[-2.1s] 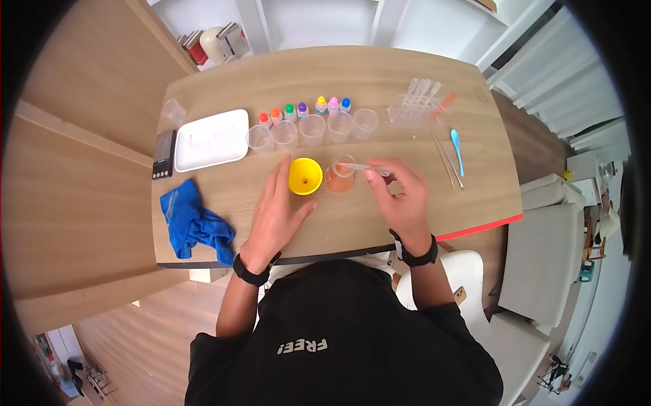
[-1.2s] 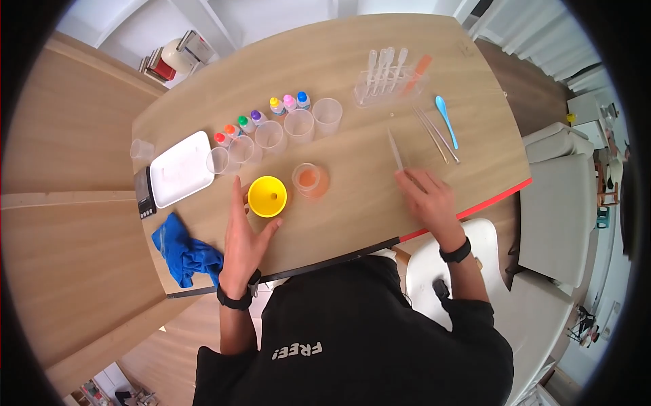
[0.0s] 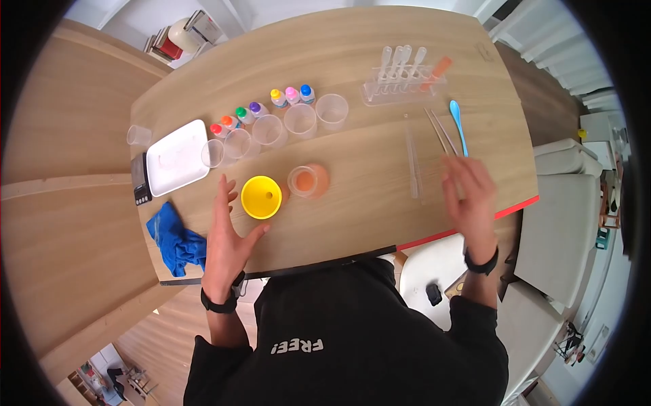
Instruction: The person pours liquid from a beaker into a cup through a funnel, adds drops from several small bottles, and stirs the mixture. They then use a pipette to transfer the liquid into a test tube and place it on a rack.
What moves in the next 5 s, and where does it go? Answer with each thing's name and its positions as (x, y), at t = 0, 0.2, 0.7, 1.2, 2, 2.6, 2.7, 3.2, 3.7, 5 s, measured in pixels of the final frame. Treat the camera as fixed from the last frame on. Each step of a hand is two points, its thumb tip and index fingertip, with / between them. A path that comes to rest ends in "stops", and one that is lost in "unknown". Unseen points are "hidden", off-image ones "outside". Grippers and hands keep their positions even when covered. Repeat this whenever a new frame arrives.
yellow plastic funnel: (261, 197) (261, 197) (261, 197) (263, 197) (268, 228) (264, 230) (264, 231) (266, 230) hidden (266, 230)
clear test tube: (435, 74) (435, 74) (434, 73) (484, 62) (317, 252) (309, 231) stops
left hand: (265, 228)/(223, 174) (260, 235)/(210, 185) (265, 242)/(216, 193) (280, 218)/(238, 166) (278, 245)/(257, 199) (276, 249)/(256, 207) stops
right hand: (449, 174)/(445, 157) (467, 100)/(471, 85) (439, 62)/(437, 52) (491, 58)/(493, 47) (303, 263)/(294, 245) (303, 240)/(286, 229) (304, 240)/(287, 229) (304, 237)/(284, 227) (310, 237)/(284, 226) (310, 243)/(283, 230)

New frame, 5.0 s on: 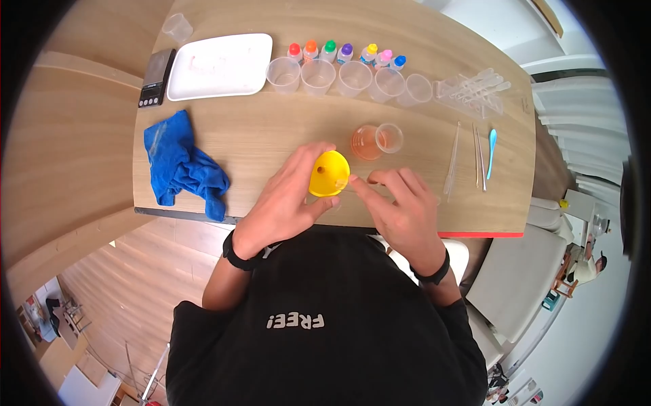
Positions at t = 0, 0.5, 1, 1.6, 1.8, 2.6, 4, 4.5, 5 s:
yellow plastic funnel: (329, 174) (329, 173) (327, 174) (325, 174) (323, 174) (322, 175) (324, 173) (314, 185) (316, 191)
clear test tube: (378, 186) (386, 186) (388, 177) (447, 181) (531, 149) (524, 100) (505, 106) (505, 106) hidden
left hand: (333, 198)/(332, 146) (334, 199)/(333, 146) (332, 199)/(331, 147) (333, 202)/(334, 152) (329, 200)/(331, 151) (329, 203)/(331, 151) (328, 196)/(316, 121) (308, 200)/(297, 125) (316, 201)/(297, 126)
right hand: (373, 202)/(355, 180) (367, 196)/(358, 178) (367, 191)/(355, 171) (431, 188)/(445, 163) (538, 151)/(543, 146) (537, 105)/(542, 101) (401, 214)/(417, 182) (315, 214)/(314, 174) (320, 215)/(322, 167)

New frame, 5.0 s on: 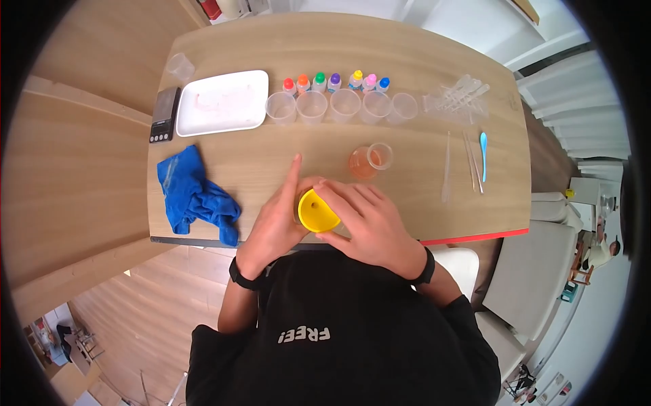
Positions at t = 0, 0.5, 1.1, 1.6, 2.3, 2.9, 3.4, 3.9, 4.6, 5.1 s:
yellow plastic funnel: (318, 210) (403, 155) (386, 153) (386, 153) (385, 153) (361, 182) stops
small clear beaker: hidden (317, 201) (317, 200) (333, 207) (445, 214) (409, 194) (404, 189) (400, 191) stops
conical flask with orange liquid: (368, 161) (368, 161) (368, 161) (368, 161) (367, 165) (352, 176) (338, 188) hidden hidden hidden
left hand: (320, 221)/(297, 154) (321, 223)/(300, 151) (323, 222)/(308, 156) (347, 231)/(326, 167) (382, 181)/(372, 114) (347, 198)/(361, 171) (361, 218)/(344, 135) (372, 214)/(364, 153) stops
right hand: (324, 232)/(322, 188) (397, 178)/(422, 124) (407, 200)/(432, 161) (334, 224)/(336, 185) (421, 234)/(437, 193) (404, 214)/(408, 171) (409, 207)/(401, 167) (406, 209)/(394, 168) (406, 210)/(388, 169) (407, 209)/(387, 169)

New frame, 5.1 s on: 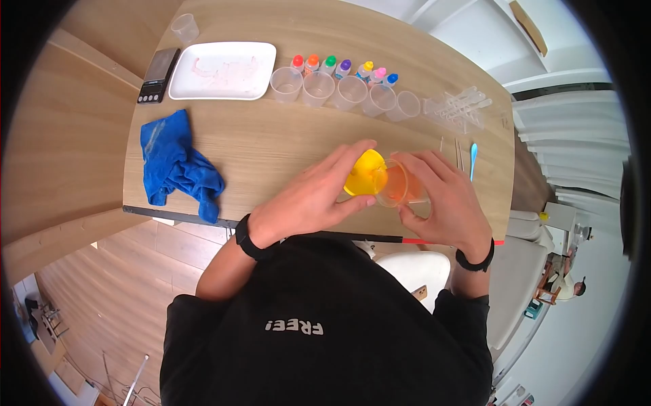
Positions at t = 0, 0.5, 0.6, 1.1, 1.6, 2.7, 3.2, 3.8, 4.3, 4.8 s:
small clear beaker: (399, 184) (400, 184) (399, 183) (401, 181) (401, 181) (402, 183) (405, 188) (343, 254) (280, 201) (302, 159)
right hand: (406, 202)/(395, 159) (409, 203)/(394, 157) (407, 202)/(393, 157) (406, 199)/(398, 159) (406, 198)/(395, 158) (398, 199)/(393, 153) (391, 217)/(413, 155) (332, 262)/(343, 225) (332, 253)/(339, 216) (368, 232)/(374, 216)

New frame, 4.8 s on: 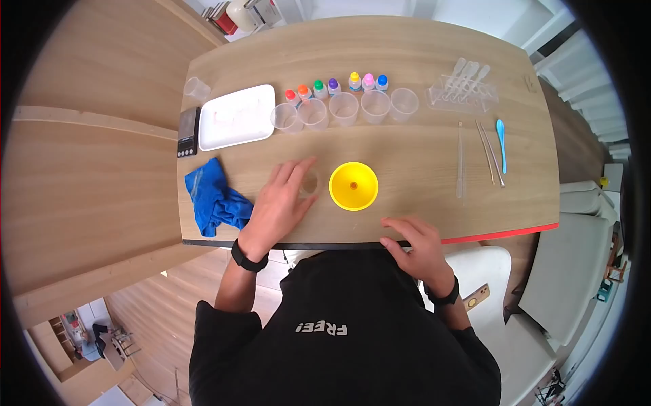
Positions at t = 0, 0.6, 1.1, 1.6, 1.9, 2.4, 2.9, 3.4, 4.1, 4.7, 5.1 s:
yellow plastic funnel: (353, 186) (357, 186) (349, 190) (355, 187) (328, 183) (260, 176) (301, 181) (252, 170) (240, 167) stops
small red dye dropper bottle: (293, 98) (293, 98) (293, 98) (293, 98) (293, 98) (293, 98) (293, 98) (293, 98) (293, 98) (263, 78) (293, 154)
red bottle cap: (290, 94) (290, 94) (290, 94) (290, 94) (290, 94) (290, 94) (290, 94) (290, 94) (290, 94) (268, 65) (293, 139)
left hand: (312, 197)/(313, 158) (353, 220)/(369, 160) (349, 212)/(353, 157) (355, 215)/(362, 161) (335, 209)/(326, 152) (271, 191)/(245, 145) (310, 201)/(307, 155) (265, 182)/(255, 144) (253, 196)/(214, 160) (281, 214)/(257, 180) (306, 170)/(285, 136)
right hand: (382, 240)/(385, 223) (389, 234)/(390, 220) (360, 218)/(384, 165) (359, 214)/(369, 166) (350, 210)/(362, 163) (357, 217)/(370, 171) (354, 214)/(363, 166) (410, 185)/(413, 154) (287, 89)/(272, 83) (264, 74)/(268, 66) (282, 152)/(304, 139)

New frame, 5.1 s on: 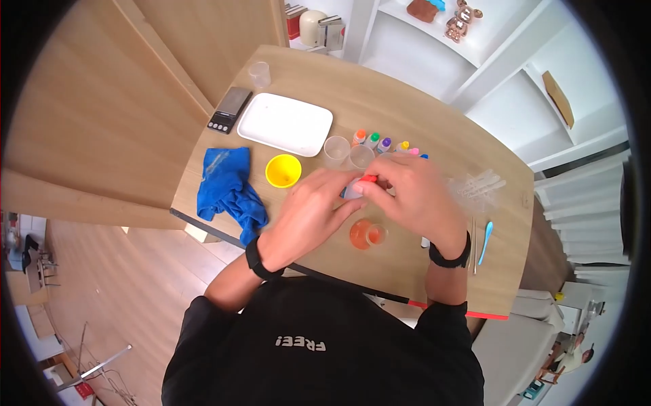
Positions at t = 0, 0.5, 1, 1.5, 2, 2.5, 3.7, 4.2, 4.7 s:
small red dye dropper bottle: (354, 189) (359, 174) (360, 164) (353, 157) (325, 144) (325, 146) (331, 146) (330, 141) (328, 145)
red bottle cap: (369, 180) (376, 169) (377, 157) hidden hidden hidden (482, 154) stops
left hand: (358, 207)/(357, 172) (367, 192)/(361, 163) (368, 180)/(367, 159) (366, 167)/(361, 152) (330, 157)/(331, 141) (328, 146)/(317, 142) stops
right hand: (359, 186)/(376, 184) (379, 180)/(385, 172) (376, 165)/(376, 159) (387, 160)/(380, 155) (423, 143)/(419, 138) (460, 145)/(462, 138) (477, 151)/(477, 148) stops

